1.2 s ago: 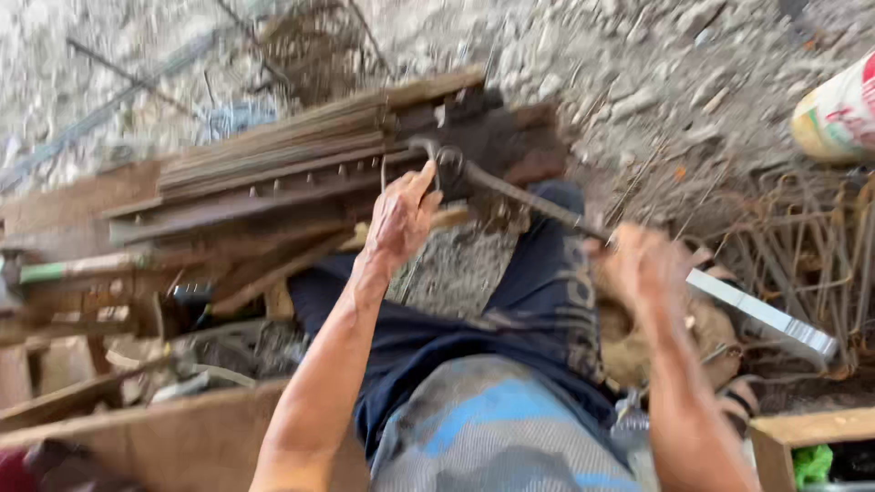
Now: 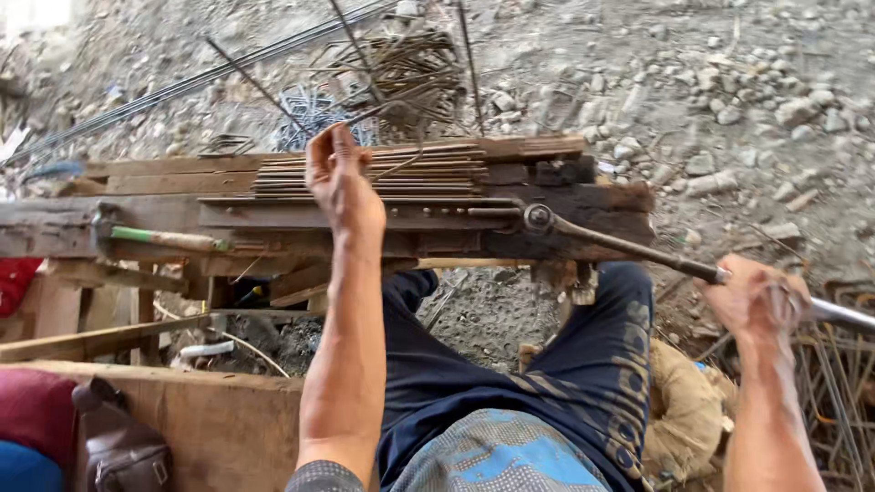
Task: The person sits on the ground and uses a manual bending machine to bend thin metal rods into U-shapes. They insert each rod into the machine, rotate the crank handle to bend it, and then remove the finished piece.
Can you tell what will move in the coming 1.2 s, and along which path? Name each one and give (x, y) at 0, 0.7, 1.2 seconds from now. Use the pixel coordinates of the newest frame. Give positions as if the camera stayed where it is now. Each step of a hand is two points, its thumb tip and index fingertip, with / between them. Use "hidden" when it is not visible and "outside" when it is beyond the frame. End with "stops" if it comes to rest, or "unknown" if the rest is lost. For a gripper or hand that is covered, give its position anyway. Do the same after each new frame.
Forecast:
left hand: (345, 133)/(344, 136) (192, 160)/(189, 161) (341, 158)/(343, 151)
right hand: (687, 268)/(716, 292) (700, 287)/(722, 303) (694, 276)/(717, 297)

